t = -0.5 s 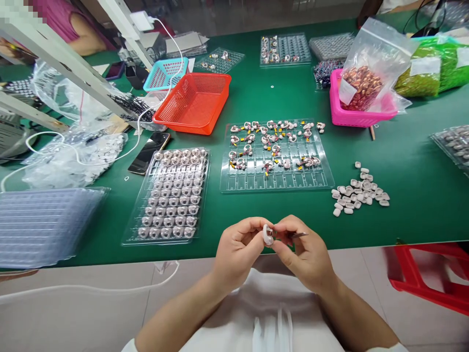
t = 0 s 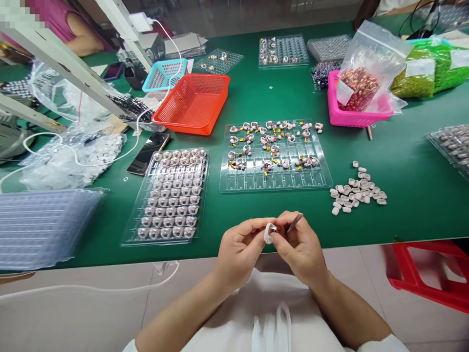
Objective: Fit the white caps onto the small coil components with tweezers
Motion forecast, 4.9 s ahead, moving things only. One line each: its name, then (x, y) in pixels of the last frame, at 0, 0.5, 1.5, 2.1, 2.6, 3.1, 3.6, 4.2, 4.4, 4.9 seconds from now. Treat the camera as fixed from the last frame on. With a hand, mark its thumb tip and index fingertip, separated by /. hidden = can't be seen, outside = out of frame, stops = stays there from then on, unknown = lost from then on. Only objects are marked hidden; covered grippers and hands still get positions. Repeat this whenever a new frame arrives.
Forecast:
small white plastic housing with coil component: (270, 233) (275, 235) (277, 240) (276, 239) (276, 237) (277, 237) (277, 243) (278, 240) (279, 239) (268, 236)
metal tweezers: (291, 226) (294, 225) (295, 226) (298, 228) (301, 230) (299, 230) (298, 232) (299, 228) (300, 229) (334, 225)
left hand: (273, 231)/(278, 224) (276, 234)/(279, 223) (280, 242)/(287, 227) (279, 235)/(282, 229) (279, 235)/(276, 227) (279, 235)/(278, 226) (281, 239)/(283, 235) (282, 239)/(279, 232) (283, 239)/(280, 231) (274, 232)/(271, 234)
right hand: (272, 233)/(276, 229) (276, 234)/(279, 234) (278, 238)/(288, 240) (282, 240)/(286, 245) (283, 235)/(283, 241) (282, 235)/(283, 240) (279, 240)/(282, 240) (281, 233)/(284, 237) (281, 232)/(283, 236) (339, 224)/(308, 221)

